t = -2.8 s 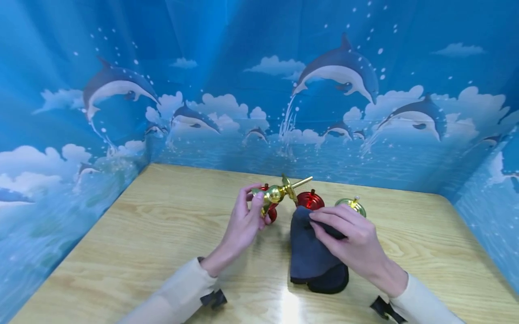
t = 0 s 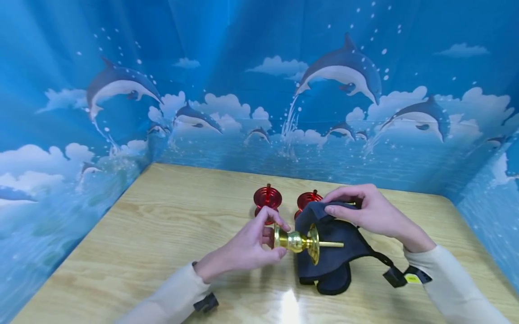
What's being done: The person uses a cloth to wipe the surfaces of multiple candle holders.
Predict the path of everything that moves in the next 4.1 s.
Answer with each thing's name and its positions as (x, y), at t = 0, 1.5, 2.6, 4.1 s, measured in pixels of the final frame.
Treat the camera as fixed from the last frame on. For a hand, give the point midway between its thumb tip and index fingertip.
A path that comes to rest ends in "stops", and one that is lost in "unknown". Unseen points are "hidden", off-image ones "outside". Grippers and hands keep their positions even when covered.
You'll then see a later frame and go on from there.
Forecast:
gold candle holder: (297, 242) (253, 211) (233, 202) (231, 197)
dark blue cloth: (331, 248) (351, 265) (417, 248) (395, 243)
left hand: (283, 239) (256, 209) (233, 200) (229, 194)
right hand: (325, 206) (358, 249) (446, 219) (407, 236)

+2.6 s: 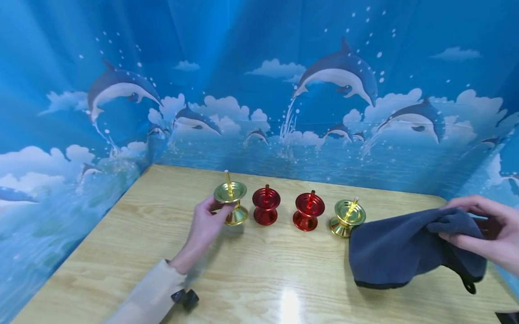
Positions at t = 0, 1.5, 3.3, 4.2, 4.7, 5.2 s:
dark blue cloth: (414, 248) (392, 242) hidden hidden (390, 230) hidden
left hand: (232, 200) (228, 195) (226, 203) (215, 195) (217, 198) unknown
right hand: (441, 218) (404, 236) unknown

